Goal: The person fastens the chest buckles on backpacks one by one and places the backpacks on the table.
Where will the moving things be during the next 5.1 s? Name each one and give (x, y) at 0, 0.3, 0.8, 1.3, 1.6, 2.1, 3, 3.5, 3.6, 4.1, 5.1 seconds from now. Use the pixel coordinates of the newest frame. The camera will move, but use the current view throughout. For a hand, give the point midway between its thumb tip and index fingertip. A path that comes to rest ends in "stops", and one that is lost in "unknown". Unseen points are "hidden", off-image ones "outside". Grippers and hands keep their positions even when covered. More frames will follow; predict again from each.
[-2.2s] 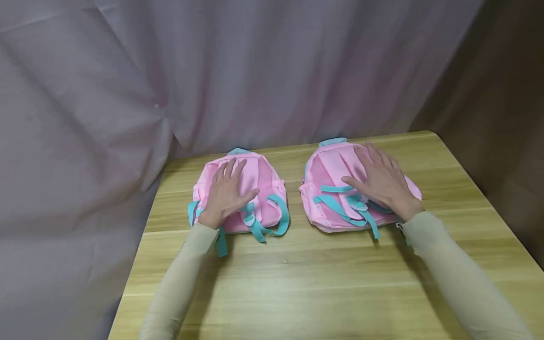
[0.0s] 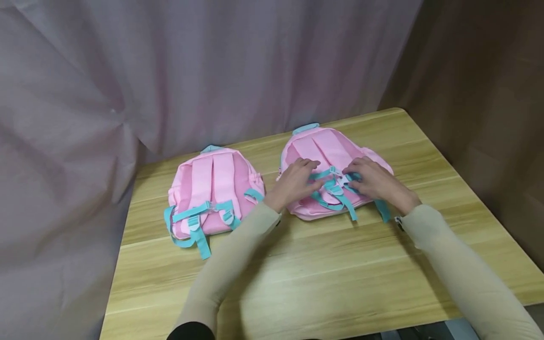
left hand: (332, 172) (339, 170) (345, 172) (339, 174) stops
right hand: (354, 178) (353, 179) (353, 180) (354, 178) (353, 174) (352, 168) (349, 168) stops

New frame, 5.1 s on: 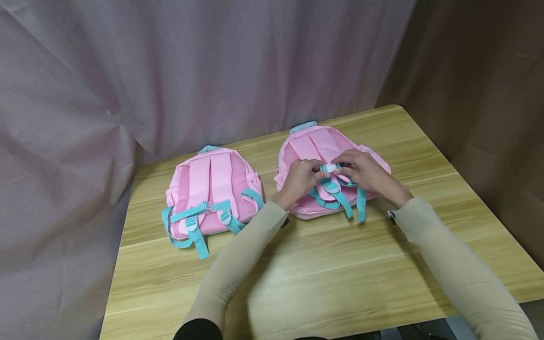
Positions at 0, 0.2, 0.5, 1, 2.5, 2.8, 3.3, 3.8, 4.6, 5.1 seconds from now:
left hand: (337, 170) (337, 170) (337, 171) (334, 173) (269, 185) (250, 188) (225, 195) (219, 201) (212, 201) (212, 200)
right hand: (342, 168) (342, 169) (342, 170) (341, 170) (273, 187) (262, 191) (251, 195) (235, 199) (228, 206) (228, 207)

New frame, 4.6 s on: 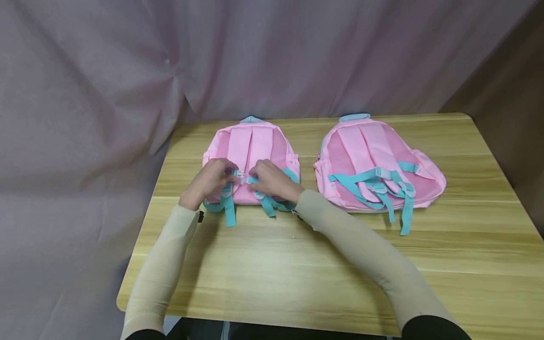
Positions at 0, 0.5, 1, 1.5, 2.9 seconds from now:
right hand: (263, 184) (263, 185) (260, 178) (263, 174) (260, 171)

